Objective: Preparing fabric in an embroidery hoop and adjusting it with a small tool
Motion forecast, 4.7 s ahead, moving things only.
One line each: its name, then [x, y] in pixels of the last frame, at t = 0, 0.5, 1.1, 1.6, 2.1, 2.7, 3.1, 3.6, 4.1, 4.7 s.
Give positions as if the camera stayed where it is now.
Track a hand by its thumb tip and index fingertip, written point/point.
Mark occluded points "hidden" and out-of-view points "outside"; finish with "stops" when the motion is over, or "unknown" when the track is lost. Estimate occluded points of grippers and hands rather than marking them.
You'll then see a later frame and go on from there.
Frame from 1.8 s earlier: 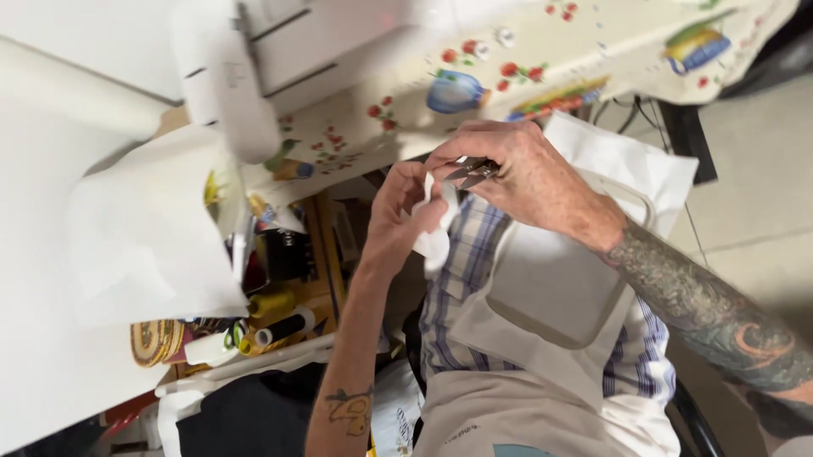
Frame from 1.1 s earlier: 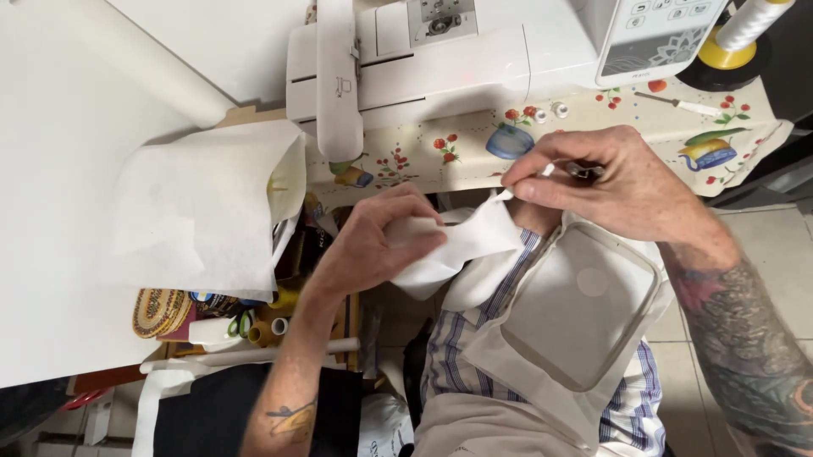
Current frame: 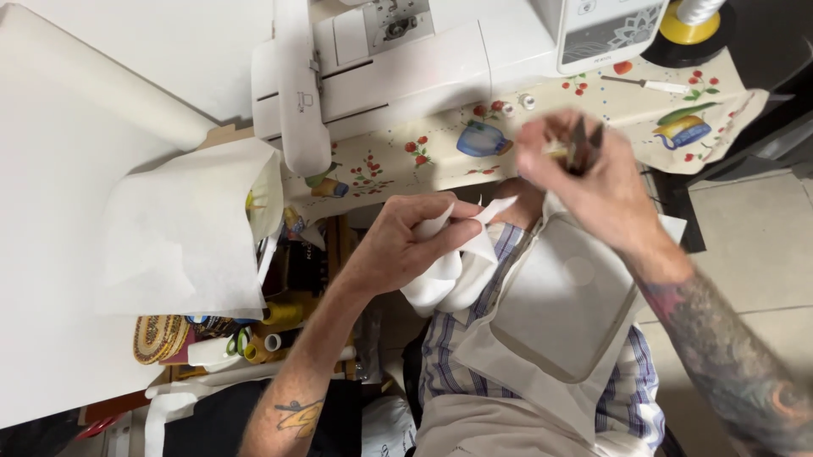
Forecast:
loose white fabric scrap: [452, 260] [476, 230] [474, 227] [465, 234] [462, 242] [420, 260] [215, 315] outside outside [229, 402]
metal thread snips: [583, 146] [550, 232] [569, 229] [537, 227] [522, 223] [494, 234] [375, 262] [443, 237] [491, 220] [631, 104]
left hand: [474, 228]/[483, 222] [473, 204]/[475, 204] [482, 236]/[500, 205] [482, 259]/[497, 214] [455, 261]/[488, 209] [423, 221]/[448, 197] [277, 304]/[216, 216] outside outside [268, 389]/[215, 373]
right hand: [524, 158]/[525, 143] [494, 245]/[493, 229] [507, 241]/[508, 226] [539, 245]/[515, 212] [510, 241]/[496, 221] [454, 269]/[450, 205] [301, 268]/[350, 287] [291, 312]/[298, 329] [482, 233]/[460, 218] [634, 116]/[627, 103]

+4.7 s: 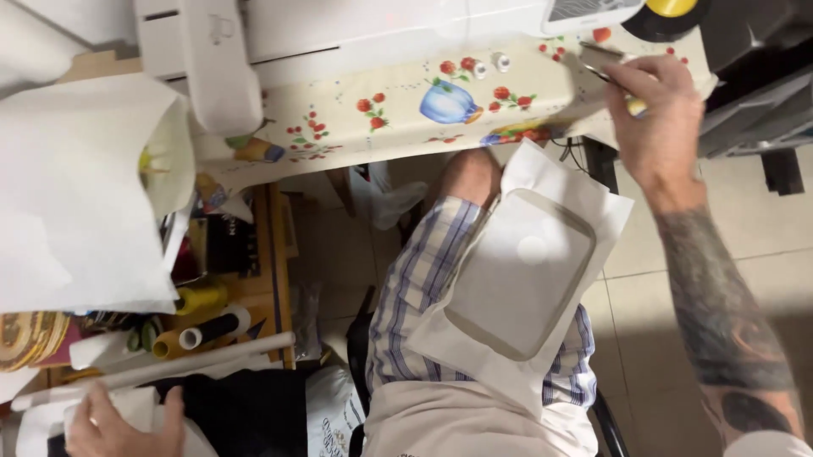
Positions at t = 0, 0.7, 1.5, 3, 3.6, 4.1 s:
embroidery hoop with white stabilizer: [521, 274] [515, 272] [510, 265] [501, 258] [501, 260] [501, 289]
loose white fabric scrap: [127, 421] [171, 391] stops
metal thread snips: [607, 70] [574, 73] stops
left hand: [182, 388]/[105, 378] [477, 256]/[460, 227] [456, 256]/[447, 242] [454, 227]/[442, 216] [450, 236]/[443, 221] [501, 350]/[506, 342]
right hand: [610, 84]/[606, 68] [631, 202]/[645, 206] [584, 260]/[588, 256] [569, 212]/[575, 214] [562, 236]/[572, 231] [594, 247]/[573, 218]

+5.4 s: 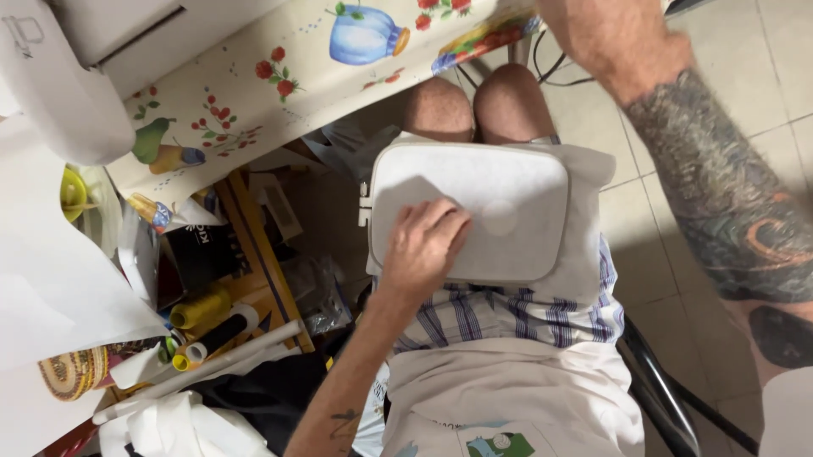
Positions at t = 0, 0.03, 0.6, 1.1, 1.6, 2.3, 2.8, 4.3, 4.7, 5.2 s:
metal thread snips: hidden hidden hidden [612, 137] [585, 226] [532, 233] [527, 232] [546, 247] [577, 227] [546, 236]
left hand: [466, 225]/[469, 220] [463, 225]/[466, 220] [472, 226]/[499, 206] [461, 208]/[460, 215] [478, 224]/[490, 221] [481, 214]/[472, 217] [481, 215]/[473, 219] [320, 144]/[325, 145] [323, 155]/[323, 161] [485, 235]/[490, 218]

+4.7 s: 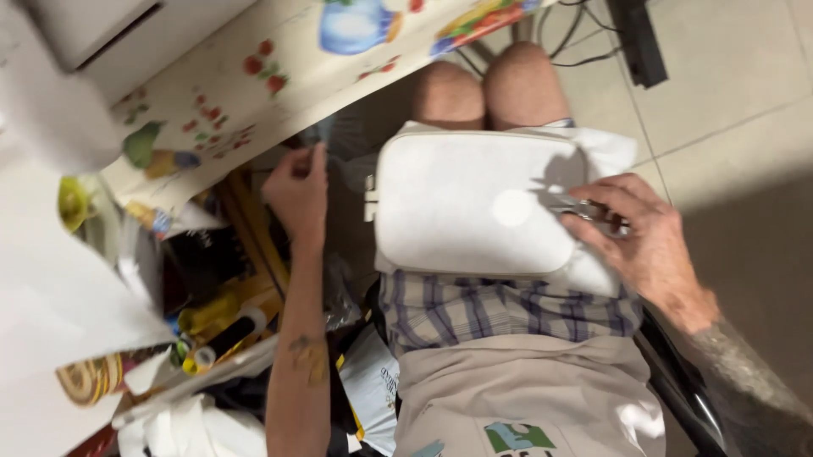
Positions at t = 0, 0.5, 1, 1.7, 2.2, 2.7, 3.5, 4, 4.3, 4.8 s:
embroidery hoop with white stabilizer: [483, 203] [481, 205] [480, 203] [484, 205] [480, 226] [482, 247] [536, 190] stops
metal thread snips: [584, 209] [547, 220] [541, 211] [529, 218] [553, 225] [581, 229] [632, 255] [656, 259] [649, 258] [649, 262]
left hand: [316, 147]/[317, 153] [487, 222]/[492, 204] [492, 235]/[486, 222] [470, 207]/[470, 184] [497, 219]/[477, 181] [472, 243]/[470, 245] [501, 300]/[506, 248] [498, 305]/[511, 272] [503, 305]/[513, 282] [503, 302]/[506, 289]
right hand: [565, 227]/[571, 190] [542, 232]/[544, 206] [525, 220]/[528, 199] [512, 223]/[513, 200] [543, 234]/[548, 205] [563, 247]/[581, 213] [610, 270]/[650, 230] [636, 273]/[673, 246] [635, 276]/[663, 244] [633, 282]/[675, 240]

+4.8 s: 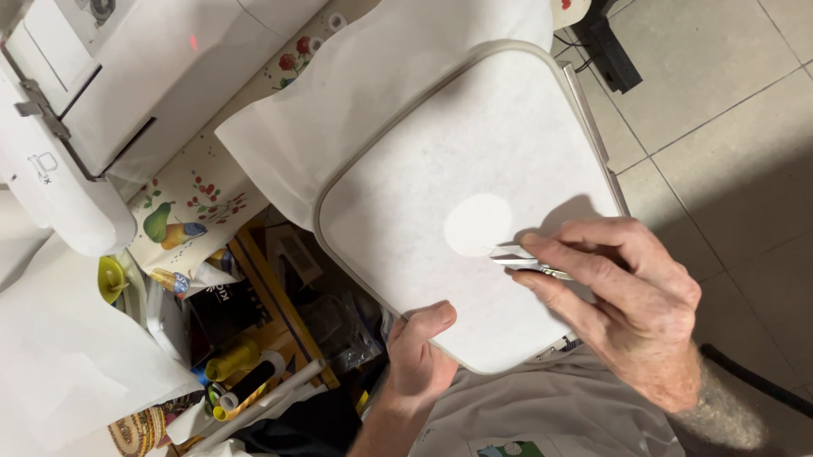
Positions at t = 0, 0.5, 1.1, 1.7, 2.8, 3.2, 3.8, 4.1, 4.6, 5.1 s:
embroidery hoop with white stabilizer: [467, 207] [471, 210] [473, 211] [477, 211] [482, 210] [470, 208] [467, 214] [468, 215] [437, 227] [442, 229]
metal thread snips: [525, 260] [525, 258] [529, 261] [536, 262] [534, 257] [535, 258] [538, 264] [546, 265] [524, 275] [524, 273]
left hand: [450, 314]/[452, 302] [453, 318]/[435, 325] [453, 320]/[445, 313] [455, 320]/[437, 333] [458, 316]/[456, 272] [452, 316]/[441, 256] [463, 329]/[431, 273] [463, 328]/[429, 272] [470, 336]/[442, 308] [483, 343]/[458, 325]
right hand: [519, 279]/[537, 239] [520, 273]/[535, 244] [521, 277]/[536, 243] [526, 278]/[544, 242] [532, 270]/[542, 243] [525, 280]/[547, 240] [515, 277]/[541, 247] [521, 276]/[548, 243] [500, 288]/[520, 245] [496, 283]/[510, 243]

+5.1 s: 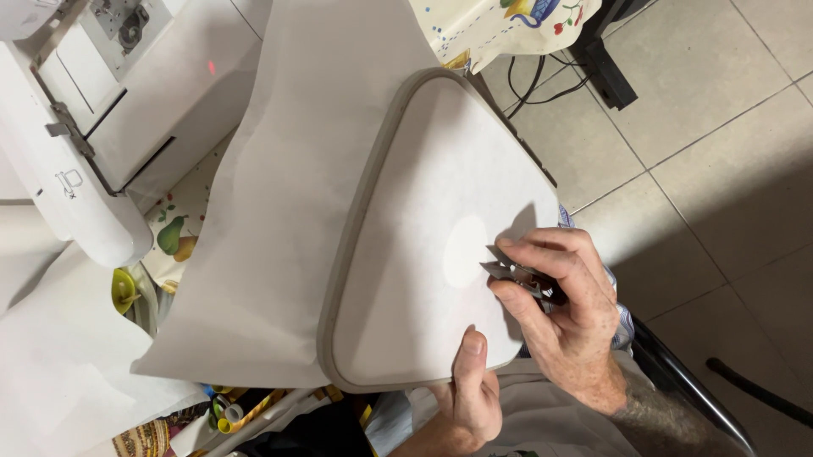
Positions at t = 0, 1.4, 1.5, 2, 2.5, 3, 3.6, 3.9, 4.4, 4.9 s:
embroidery hoop with white stabilizer: [443, 236] [441, 231] [442, 231] [432, 217] [449, 224] [459, 227] [448, 224] [450, 225] [450, 224] [441, 218]
metal thread snips: [521, 275] [519, 271] [520, 271] [548, 255] [503, 244] [504, 248] [501, 246] stops
left hand: [484, 346]/[460, 328] [480, 336]/[461, 327] [479, 340]/[437, 311] [455, 320]/[414, 267] [412, 300]/[403, 261] [419, 304]/[410, 267] [417, 303]/[413, 259] [423, 304]/[420, 260] [425, 304]/[423, 258] [426, 310]/[412, 289]
right hand: [495, 286]/[507, 247] [492, 279]/[508, 246] [492, 278]/[508, 251] [523, 269]/[541, 228] [509, 273]/[497, 224] [507, 269]/[500, 232] [504, 264]/[501, 226] [499, 262]/[497, 227] stops

